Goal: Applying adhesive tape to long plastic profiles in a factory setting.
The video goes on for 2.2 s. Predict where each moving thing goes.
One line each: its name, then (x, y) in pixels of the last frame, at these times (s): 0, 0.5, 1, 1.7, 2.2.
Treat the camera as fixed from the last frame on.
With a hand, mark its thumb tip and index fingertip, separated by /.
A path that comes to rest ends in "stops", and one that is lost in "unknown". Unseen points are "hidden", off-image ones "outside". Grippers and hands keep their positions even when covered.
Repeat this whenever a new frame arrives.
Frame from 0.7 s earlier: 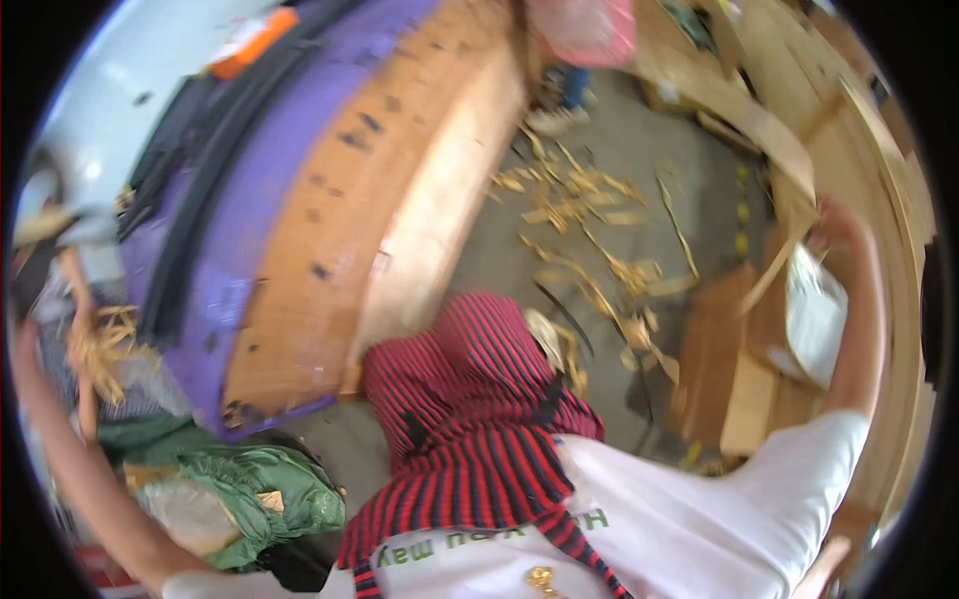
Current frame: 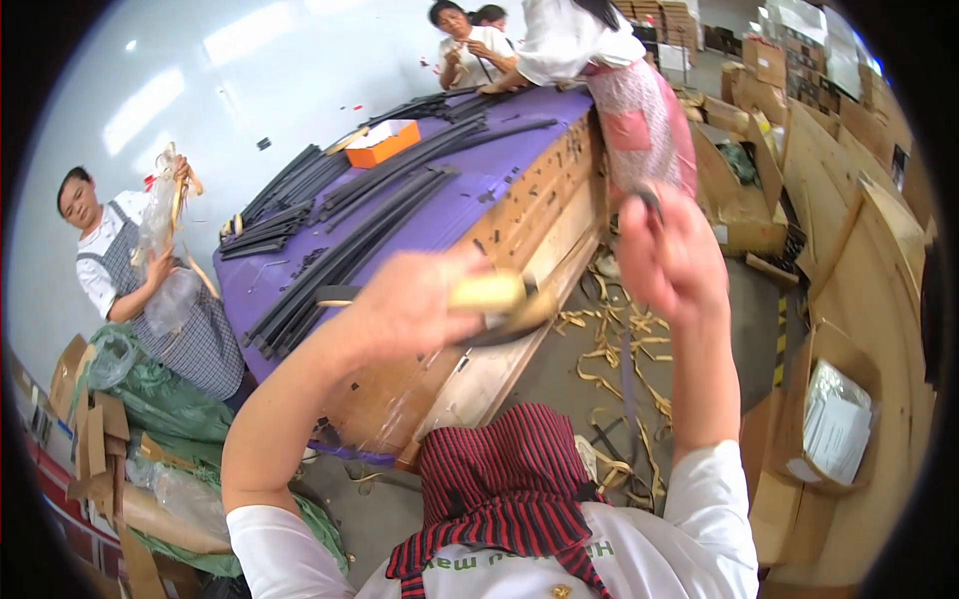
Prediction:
roll of black foam tape with yellow backing: (491, 307) (385, 196) (465, 397) (424, 444) (309, 358)
left hand: (467, 315)/(469, 272) (344, 198)/(346, 180) (406, 386)/(433, 316) (358, 423)/(383, 370) (302, 352)/(308, 314)
right hand: (647, 254)/(618, 239) (512, 367)/(487, 385) (536, 238)/(542, 235) (528, 259)/(523, 246) (527, 515)/(511, 483)

